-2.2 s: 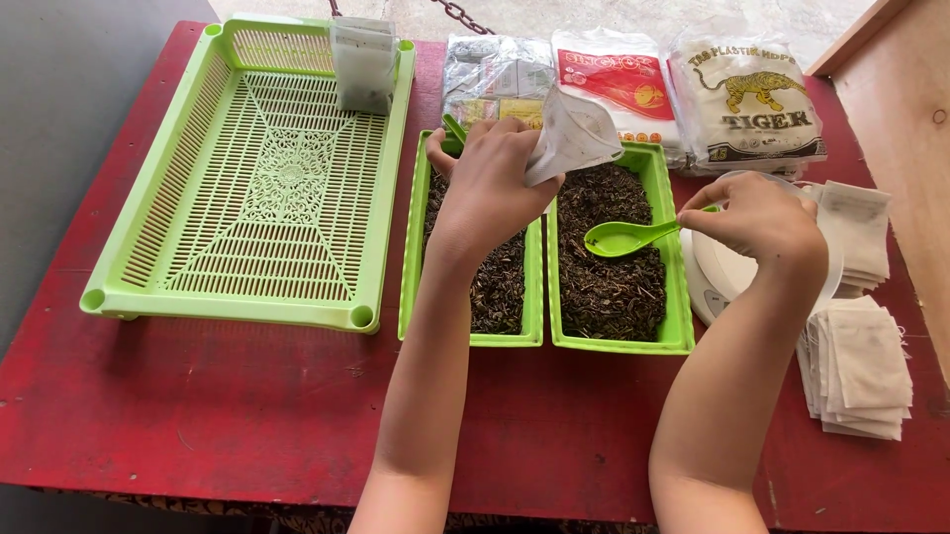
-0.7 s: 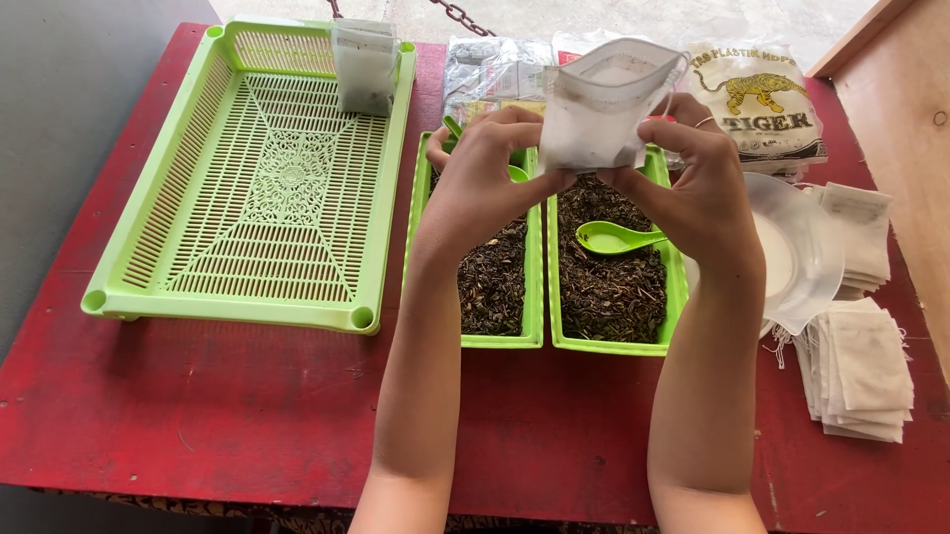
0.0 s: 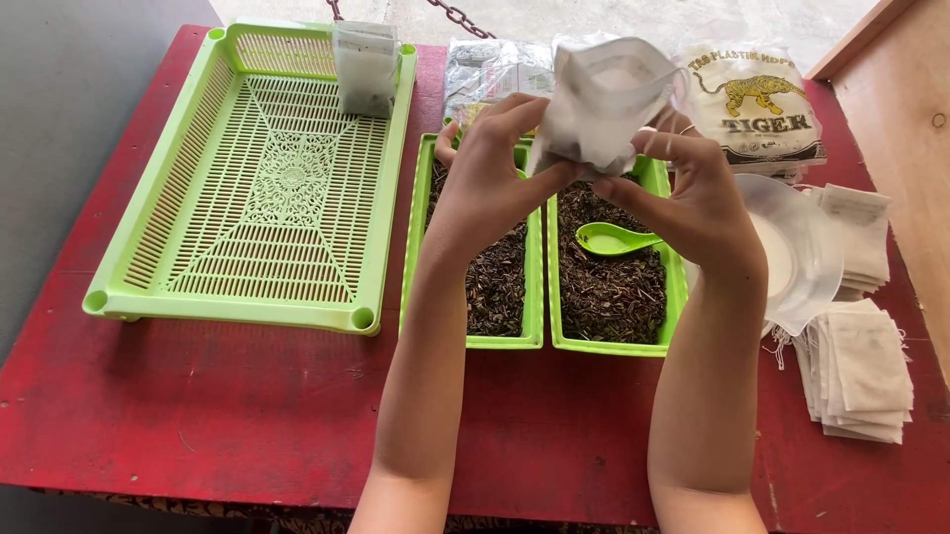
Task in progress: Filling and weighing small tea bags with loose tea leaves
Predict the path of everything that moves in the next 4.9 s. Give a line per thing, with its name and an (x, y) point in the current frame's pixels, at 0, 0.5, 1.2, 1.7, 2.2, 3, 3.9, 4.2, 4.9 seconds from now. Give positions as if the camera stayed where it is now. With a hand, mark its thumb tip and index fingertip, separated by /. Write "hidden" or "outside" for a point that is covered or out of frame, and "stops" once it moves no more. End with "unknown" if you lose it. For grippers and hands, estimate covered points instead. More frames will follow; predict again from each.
white tea bag with tea leaves: (600, 110) (618, 105) (616, 131) (611, 138) (617, 128) (621, 133) (618, 143) (620, 138) (605, 166)
left hand: (582, 166)/(570, 141) (596, 181)/(591, 130) (599, 167)/(595, 146) (597, 151)/(582, 164) (602, 172)/(593, 180) (601, 166)/(598, 159) (593, 171)/(585, 169) (600, 166)/(587, 123) (602, 159)/(594, 163)
right hand: (598, 187)/(603, 154) (606, 169)/(616, 122) (628, 158)/(631, 130) (607, 175)/(606, 148) (632, 151)/(624, 142) (610, 173)/(609, 141) (615, 166)/(604, 134) (624, 155)/(606, 142) (622, 159)/(625, 153)

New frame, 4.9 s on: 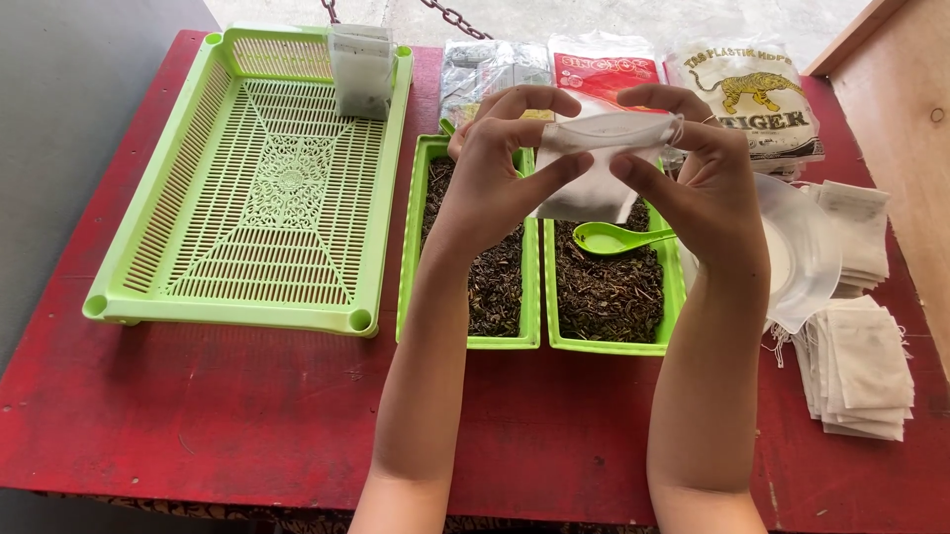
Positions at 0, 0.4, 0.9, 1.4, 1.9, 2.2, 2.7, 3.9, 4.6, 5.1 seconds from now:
white tea bag with tea leaves: (598, 165) (597, 167) (586, 173) (585, 168) (582, 157) (587, 156) (597, 125) (589, 159) (633, 146) (800, 183)
left hand: (594, 158)/(587, 162) (592, 151)/(580, 146) (592, 154)/(577, 152) (563, 141)/(552, 141) (554, 132)/(539, 129) (573, 162)/(563, 156) (566, 154)/(562, 154) (560, 146)/(550, 144) (594, 134)/(588, 135) (755, 160)/(751, 165)
right hand: (614, 158)/(618, 152) (613, 146)/(619, 139) (610, 152)/(605, 141) (623, 136)/(625, 127) (627, 129)/(636, 122) (632, 127)/(639, 116) (610, 154)/(609, 139) (624, 145)/(623, 134) (672, 125)/(682, 120) (859, 174)/(875, 168)

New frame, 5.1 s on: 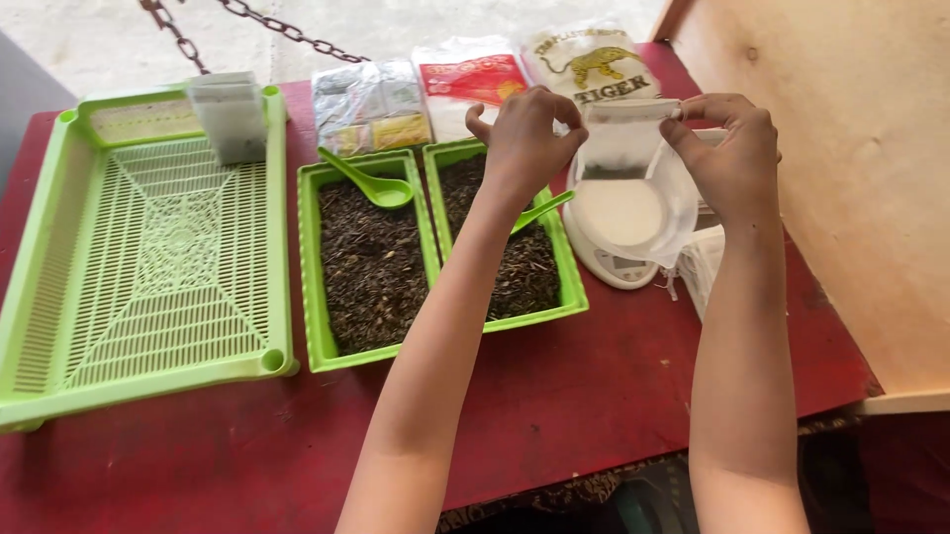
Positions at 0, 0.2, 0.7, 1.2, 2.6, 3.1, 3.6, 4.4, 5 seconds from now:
white tea bag with tea leaves: (622, 141) (645, 158) (626, 154) (619, 154) (624, 148) (593, 134) (325, 159) (193, 139) (219, 140)
left hand: (582, 129)/(582, 134) (604, 149)/(608, 151) (600, 146)/(593, 115) (572, 136)/(569, 126) (591, 130)/(595, 135) (552, 119)/(552, 123) (289, 146)/(281, 145) (146, 129)/(147, 133) (169, 141)/(176, 137)
right hand: (665, 123)/(676, 115) (682, 145)/(693, 139) (672, 160)/(675, 144) (699, 169)/(695, 159) (661, 140)/(665, 138) (636, 120)/(638, 115) (362, 127)/(363, 124) (221, 134)/(224, 120) (243, 127)/(249, 124)

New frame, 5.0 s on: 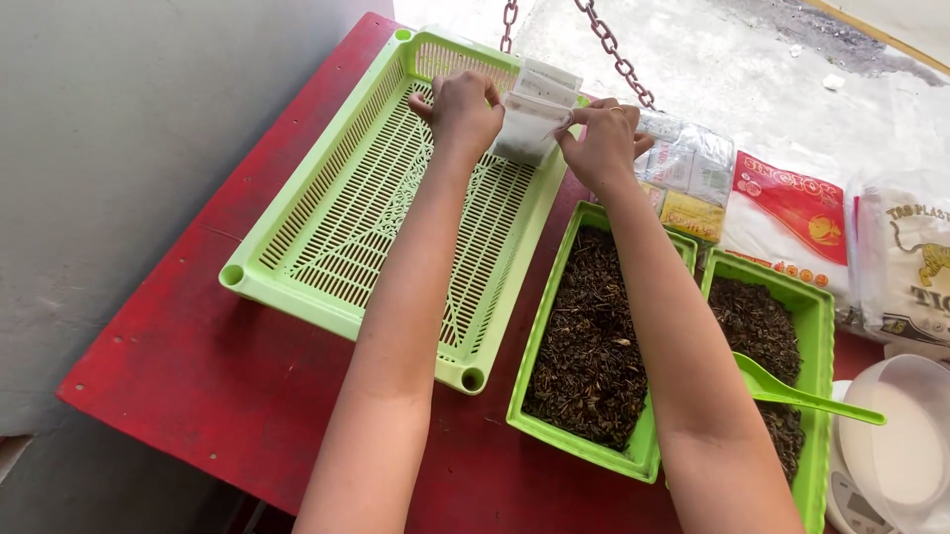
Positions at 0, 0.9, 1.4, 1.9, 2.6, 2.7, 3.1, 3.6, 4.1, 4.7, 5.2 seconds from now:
empty white drawstring tea bag: outside outside outside outside outside outside outside outside (940, 300) (767, 306) (782, 334)
left hand: (491, 110)/(500, 110) (553, 157)/(548, 164) (905, 297)/(896, 300) outside outside outside outside outside (925, 270)/(908, 267) (744, 282)/(728, 280) (751, 305)/(753, 292)
right hand: (558, 130)/(560, 128) (602, 180)/(604, 179) (908, 307)/(905, 301) outside outside outside outside outside outside (819, 311)/(824, 296) (857, 328)/(853, 316)

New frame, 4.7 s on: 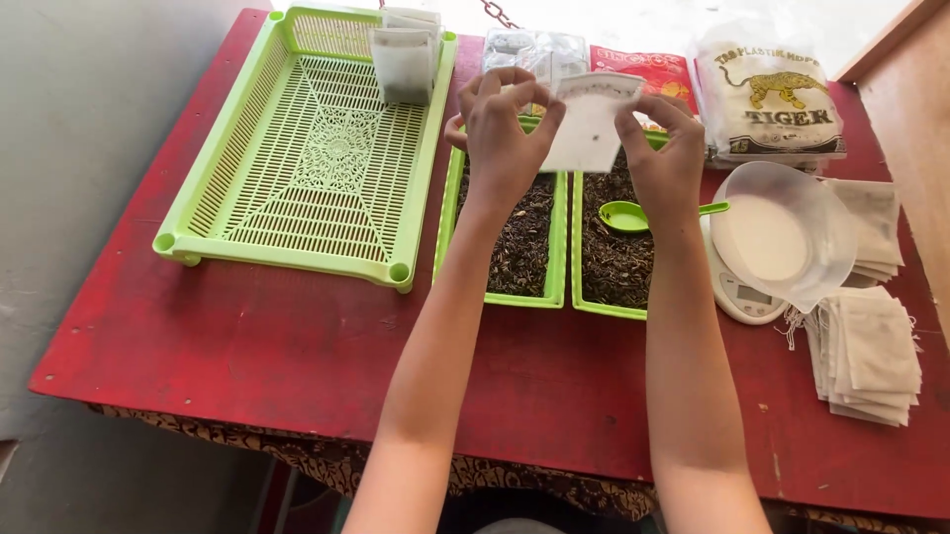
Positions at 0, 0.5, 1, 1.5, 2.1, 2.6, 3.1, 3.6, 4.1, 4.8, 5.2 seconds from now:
empty white drawstring tea bag: (588, 123) (595, 134) (599, 138) (601, 150) (602, 158) (596, 151) (596, 138) (602, 150) (602, 144) (596, 145) (597, 160)
left hand: (563, 108)/(553, 111) (564, 116)/(563, 107) (571, 118)/(575, 117) (594, 127)/(589, 107) (605, 135)/(592, 129) (578, 126)/(582, 130) (599, 132)/(597, 137) (598, 128)/(596, 130) (571, 115)/(569, 117) (581, 109)/(580, 114) (622, 128)/(594, 124)
right hand: (620, 111)/(624, 101) (635, 105)/(638, 102) (630, 113)/(633, 106) (613, 130)/(628, 128) (606, 131)/(622, 131) (634, 114)/(642, 97) (606, 145)/(602, 123) (608, 126)/(617, 116) (642, 114)/(647, 108) (624, 142)/(641, 88) (625, 128)/(632, 121)

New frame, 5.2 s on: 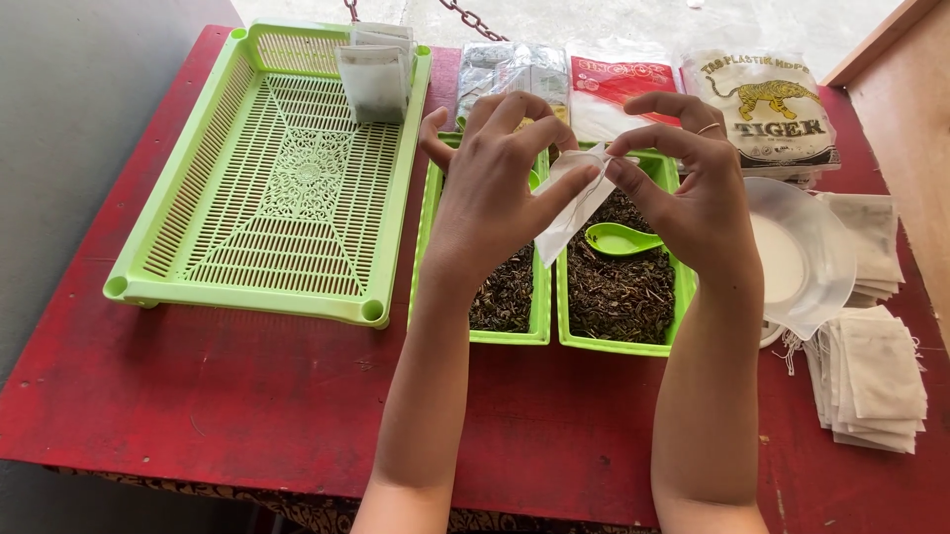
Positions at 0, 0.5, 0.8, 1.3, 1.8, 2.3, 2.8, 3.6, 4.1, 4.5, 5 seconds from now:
empty white drawstring tea bag: (574, 200) (574, 211) (584, 202) (591, 182) (587, 177) (586, 180) (581, 178) (555, 170) (559, 174) stops
green plastic spoon: (632, 240) (632, 240) (632, 240) (632, 240) (632, 240) (632, 240) (632, 240) (638, 238) (644, 214) (634, 234) (630, 238)
left hand: (599, 169)/(569, 163) (595, 162)/(576, 165) (607, 194)/(584, 158) (599, 176)/(577, 159) (574, 211)/(574, 193) (573, 217)/(575, 188) (576, 209)/(578, 162) (523, 195)/(535, 163) (528, 203)/(539, 169) stops
right hand: (604, 164)/(611, 157) (601, 169)/(610, 158) (622, 149)/(633, 143) (645, 135)/(656, 131) (623, 158)/(636, 149) (615, 175)/(620, 163) (607, 180)/(613, 146) (681, 229)/(691, 240) (663, 194)/(677, 184) (618, 203)/(631, 195) (664, 270)/(663, 252)

